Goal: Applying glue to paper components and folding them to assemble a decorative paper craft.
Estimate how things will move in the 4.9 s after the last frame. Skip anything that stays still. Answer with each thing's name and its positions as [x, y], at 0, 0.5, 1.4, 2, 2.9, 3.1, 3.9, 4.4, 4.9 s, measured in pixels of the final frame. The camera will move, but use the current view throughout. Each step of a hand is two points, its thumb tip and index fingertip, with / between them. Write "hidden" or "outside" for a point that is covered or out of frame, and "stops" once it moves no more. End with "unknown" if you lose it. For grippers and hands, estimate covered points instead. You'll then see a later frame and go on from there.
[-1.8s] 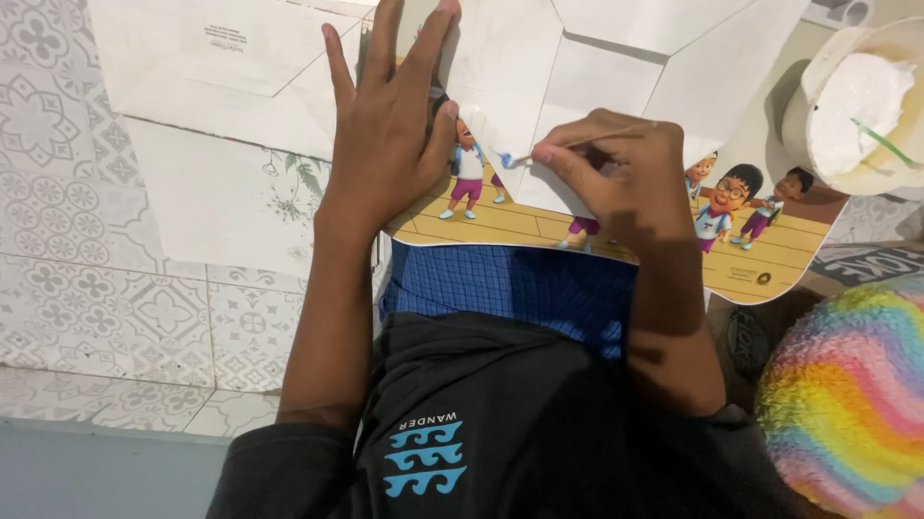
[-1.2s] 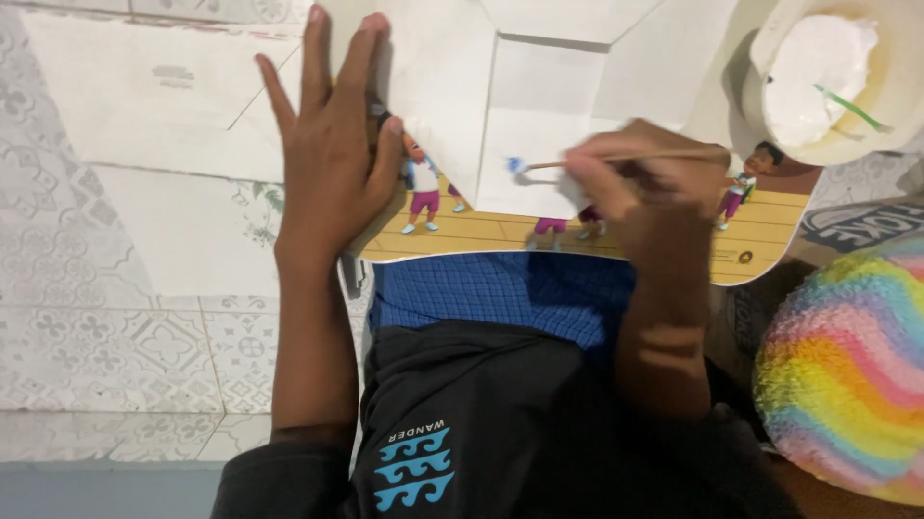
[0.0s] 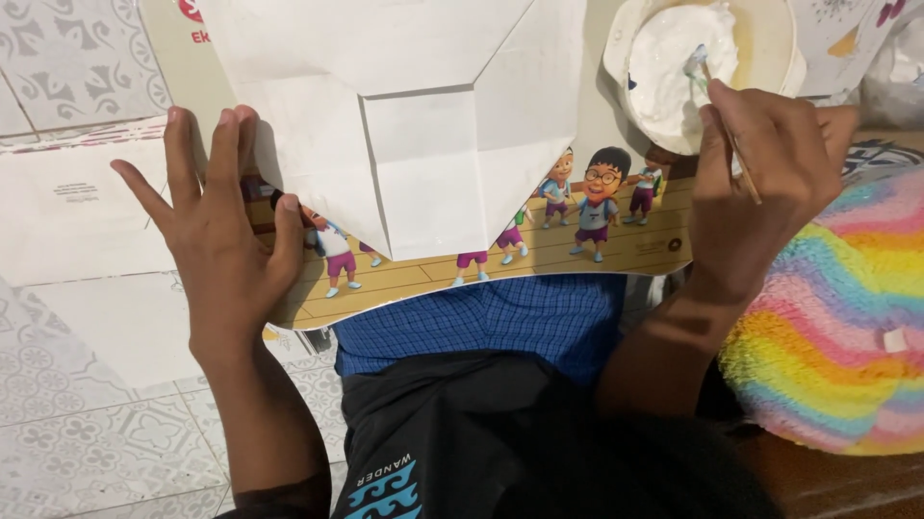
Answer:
wooden glue brush with blue tip: [729, 130] [674, 135] stops
white paper bag with floral print: [411, 87] [411, 87] [429, 91] [425, 92] [422, 87] [424, 89] [432, 84] [431, 83] [415, 57]
left hand: [289, 197]/[235, 113] [288, 205]/[235, 124] [317, 224]/[248, 139] [333, 235]/[256, 143] [359, 233]/[281, 146] [353, 233]/[288, 147] [353, 233]/[329, 167] [361, 250]/[342, 179] [361, 252]/[344, 196]
right hand: [715, 96]/[713, 85] [795, 148]/[768, 114] [572, 263]/[544, 219] [562, 257]/[541, 225] [544, 225]/[551, 203] [544, 225]/[546, 198] [557, 245]/[546, 211] [561, 251]/[551, 214] [506, 172]/[501, 134]

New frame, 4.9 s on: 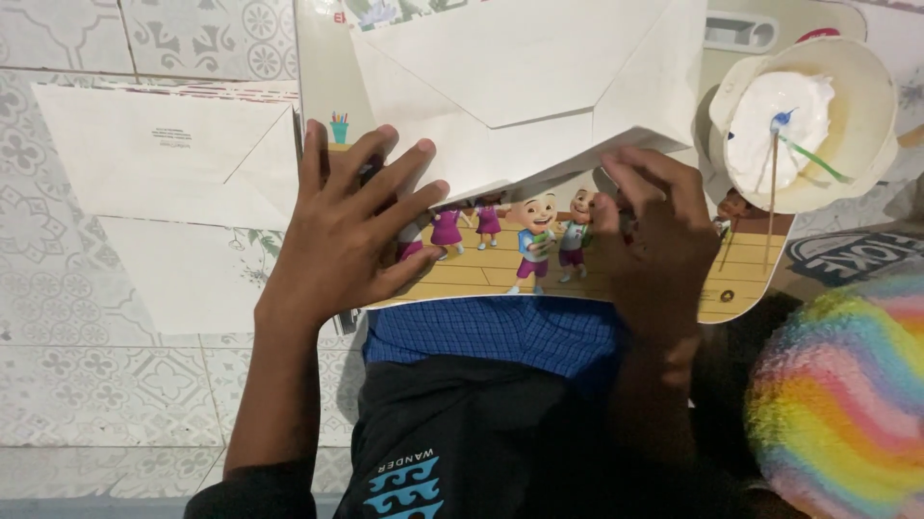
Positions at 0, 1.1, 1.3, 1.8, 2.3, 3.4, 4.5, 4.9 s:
left hand: [446, 244]/[441, 188] [427, 179]/[428, 167] [429, 180]/[425, 172] [499, 202]/[497, 124] [492, 206]/[493, 123] [484, 208]/[516, 124] [558, 213]/[603, 139] [587, 215]/[609, 140]
right hand: [603, 195]/[611, 158] [480, 187]/[492, 111] [479, 189]/[491, 115] [492, 201]/[507, 128] [515, 190]/[552, 117] [515, 193]/[558, 117] [558, 239]/[620, 177] [558, 239]/[626, 188]

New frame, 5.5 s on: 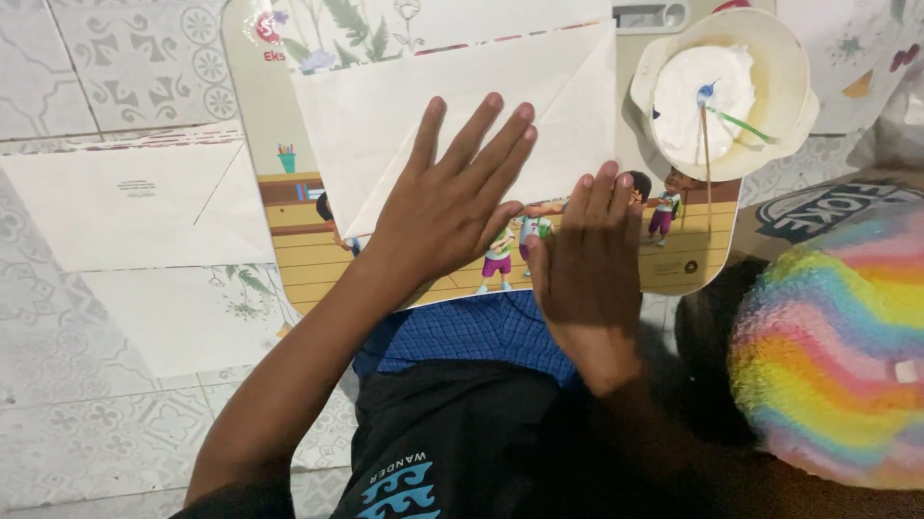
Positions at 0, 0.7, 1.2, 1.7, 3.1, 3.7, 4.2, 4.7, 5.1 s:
left hand: [525, 203]/[530, 128] [455, 223]/[437, 134] [446, 229]/[426, 146] [396, 282]/[360, 208] [469, 193]/[465, 115] [486, 201]/[488, 123] [487, 208]/[523, 132] [482, 205]/[521, 126] [476, 205]/[519, 128]
right hand: [528, 231]/[580, 184] [491, 233]/[509, 158] [467, 207]/[460, 126] [466, 203]/[431, 144] [506, 211]/[523, 142] [552, 230]/[567, 170] [508, 227]/[537, 155] [552, 240]/[582, 184] [520, 248]/[547, 185]

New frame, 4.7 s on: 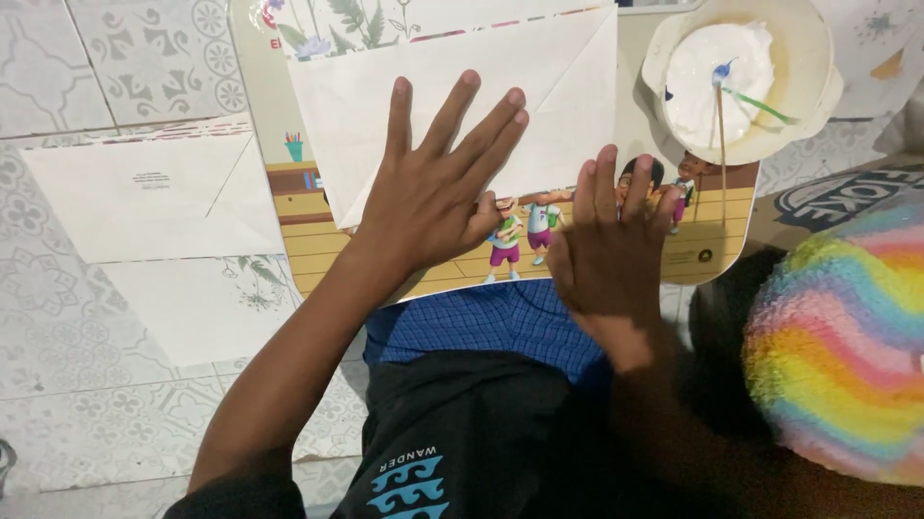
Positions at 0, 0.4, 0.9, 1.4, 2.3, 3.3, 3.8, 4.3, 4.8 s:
white paper bag with floral print: [456, 79] [453, 83] [454, 84] [466, 78] [459, 72] [464, 76] [464, 80] [458, 90] [463, 103]
left hand: [483, 192]/[522, 109] [477, 191]/[521, 112] [482, 192]/[520, 113] [500, 182]/[504, 102] [407, 169]/[380, 93] [446, 208]/[428, 136] [403, 261]/[362, 185] [394, 246]/[352, 175] [467, 199]/[456, 120]
right hand: [555, 227]/[587, 170] [524, 236]/[550, 171] [526, 224]/[567, 159] [527, 220]/[554, 155] [490, 184]/[503, 107] [451, 201]/[458, 131] [452, 205]/[455, 130] [448, 227]/[455, 149] [500, 238]/[523, 168]

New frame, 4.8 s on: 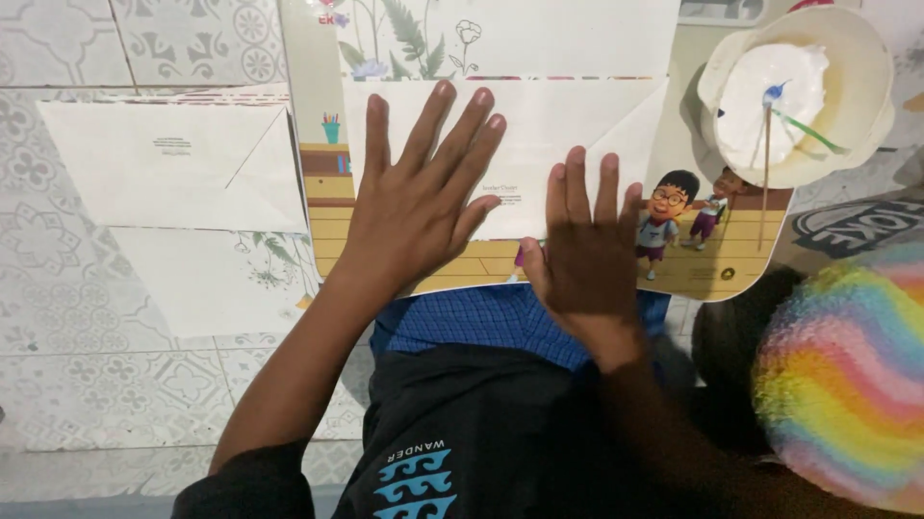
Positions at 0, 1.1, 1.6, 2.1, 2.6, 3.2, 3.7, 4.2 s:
left hand: [503, 196]/[499, 115] [515, 207]/[526, 137] [497, 202]/[503, 132] [444, 195]/[450, 123] [501, 185]/[509, 109] [482, 204]/[478, 125] [458, 210]/[462, 124] [488, 195]/[480, 116]
right hand: [524, 237]/[557, 169] [577, 238]/[614, 181] [524, 242]/[572, 176] [522, 227]/[582, 160] [522, 169]/[593, 88] [475, 222]/[518, 141] [477, 223]/[534, 142] [532, 246]/[586, 167]

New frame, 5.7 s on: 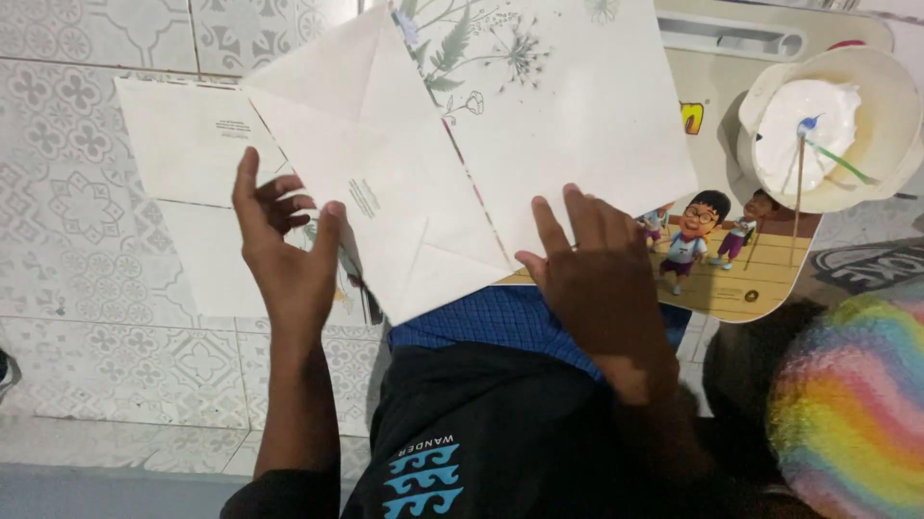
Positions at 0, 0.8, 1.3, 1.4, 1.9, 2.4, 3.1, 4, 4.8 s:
white paper bag with floral print: [469, 137] [492, 159] [490, 176] [497, 180] [509, 191] [508, 198] stops
left hand: [336, 214]/[253, 153] [435, 34]/[438, 11] [476, 129]/[438, 46] [486, 149]/[458, 69] [465, 165]/[395, 80] [504, 207]/[475, 126] [518, 171]/[495, 82] [536, 109]/[505, 106] [477, 133]/[447, 51]
right hand: [523, 255]/[543, 199] [530, 314]/[537, 256] [522, 244]/[544, 179] [523, 253]/[548, 178] [488, 215]/[532, 114] [480, 209]/[516, 123] [507, 198]/[545, 117] [551, 136]/[632, 50] [502, 192]/[561, 110]

